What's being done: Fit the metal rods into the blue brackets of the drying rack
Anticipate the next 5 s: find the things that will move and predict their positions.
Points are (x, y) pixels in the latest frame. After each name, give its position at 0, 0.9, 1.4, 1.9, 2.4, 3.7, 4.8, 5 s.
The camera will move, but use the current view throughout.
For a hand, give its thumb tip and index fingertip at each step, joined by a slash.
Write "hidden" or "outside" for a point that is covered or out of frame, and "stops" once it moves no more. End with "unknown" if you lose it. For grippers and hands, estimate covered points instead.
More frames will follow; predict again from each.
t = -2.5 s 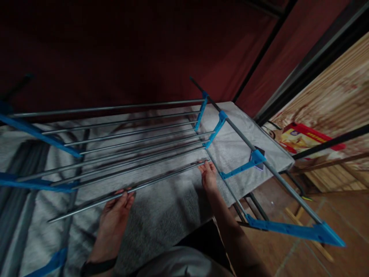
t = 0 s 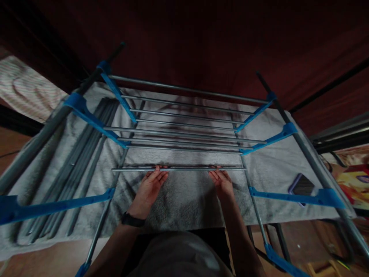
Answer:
thin gray metal rod: (179, 168) (191, 171) (190, 171) (191, 172) (180, 170) (174, 173) stops
left hand: (162, 167)/(157, 171) (160, 168)/(157, 169) (145, 166)/(143, 169) (140, 167)/(137, 170) (180, 173)/(176, 171) (176, 178)/(185, 171) (183, 178)/(184, 176) (183, 177)/(185, 176)
right hand: (217, 170)/(218, 169) (213, 172)/(216, 173) (213, 174)/(216, 176) (215, 172)/(218, 177) (207, 171)/(210, 175) (228, 169)/(228, 170) (239, 170)/(238, 170) (240, 171)/(238, 170)

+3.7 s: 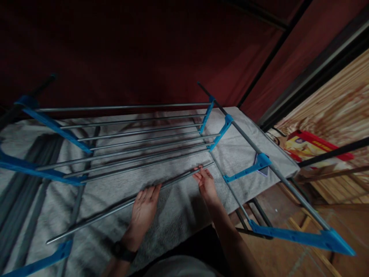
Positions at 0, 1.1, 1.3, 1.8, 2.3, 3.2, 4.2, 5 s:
thin gray metal rod: (148, 192) (145, 193) (146, 193) (149, 193) (150, 192) (156, 188) (162, 181) (171, 178)
left hand: (152, 196)/(161, 186) (158, 193)/(161, 191) (159, 193)/(161, 191) (157, 193)/(161, 191) (158, 193)/(161, 190) (156, 193)/(161, 187) (106, 201)/(112, 196) (110, 194)/(105, 195)
right hand: (200, 168)/(200, 169) (209, 165)/(210, 166) (210, 166)/(210, 166) (212, 167)/(210, 167) (211, 166)/(210, 167) (206, 170)/(207, 168) (206, 168)/(209, 170) (206, 168)/(211, 172)

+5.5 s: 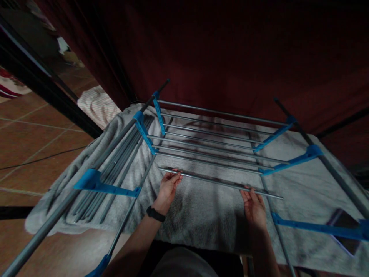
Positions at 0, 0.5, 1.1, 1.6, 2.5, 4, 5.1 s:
thin gray metal rod: (213, 181) (212, 180) (207, 178) (205, 177) (199, 175) (201, 179) (201, 179)
right hand: (251, 189)/(253, 194) (249, 189)/(251, 193) (250, 188)/(251, 189) (250, 188)/(250, 189) (256, 188)/(257, 191) (262, 193)/(263, 193) (259, 190)/(260, 191)

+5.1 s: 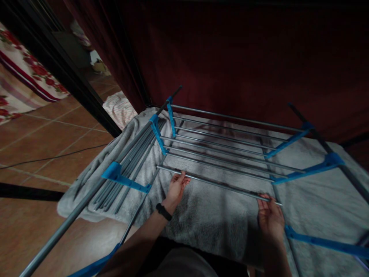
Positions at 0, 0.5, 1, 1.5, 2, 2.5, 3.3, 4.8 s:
left hand: (186, 171)/(183, 178) (185, 172)/(182, 174) (169, 164)/(168, 168) (169, 164)/(167, 168) (188, 173)/(184, 175) (202, 180)/(197, 180) (211, 190)/(214, 190) (201, 185)/(208, 184)
right hand: (270, 198)/(271, 200) (266, 199)/(269, 199) (269, 199)/(273, 203) (269, 199)/(272, 200) (268, 198)/(271, 199) (253, 192)/(254, 191) (241, 189)/(241, 190) (246, 189)/(244, 188)

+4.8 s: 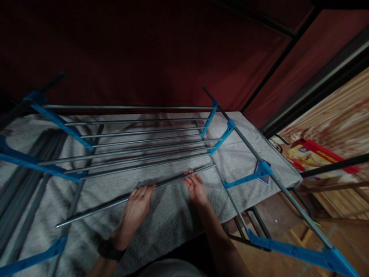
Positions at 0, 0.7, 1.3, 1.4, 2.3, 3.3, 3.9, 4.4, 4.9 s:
thin gray metal rod: (149, 189) (144, 192) (143, 191) (143, 191) (141, 189) (88, 50) (155, 185) (146, 184) (148, 182)
left hand: (149, 194)/(157, 188) (151, 193)/(154, 189) (151, 192)/(153, 188) (150, 192)/(152, 189) (151, 190)/(153, 188) (145, 176)/(139, 165) (141, 184)/(137, 187) (126, 190)/(124, 190) (128, 184)/(123, 190)
right hand: (191, 173)/(191, 173) (192, 172)/(190, 173) (192, 170)/(190, 172) (192, 171)/(190, 172) (205, 167)/(203, 170) (169, 161)/(159, 147) (155, 189)/(148, 184) (198, 173)/(196, 170) (201, 171)/(202, 170)

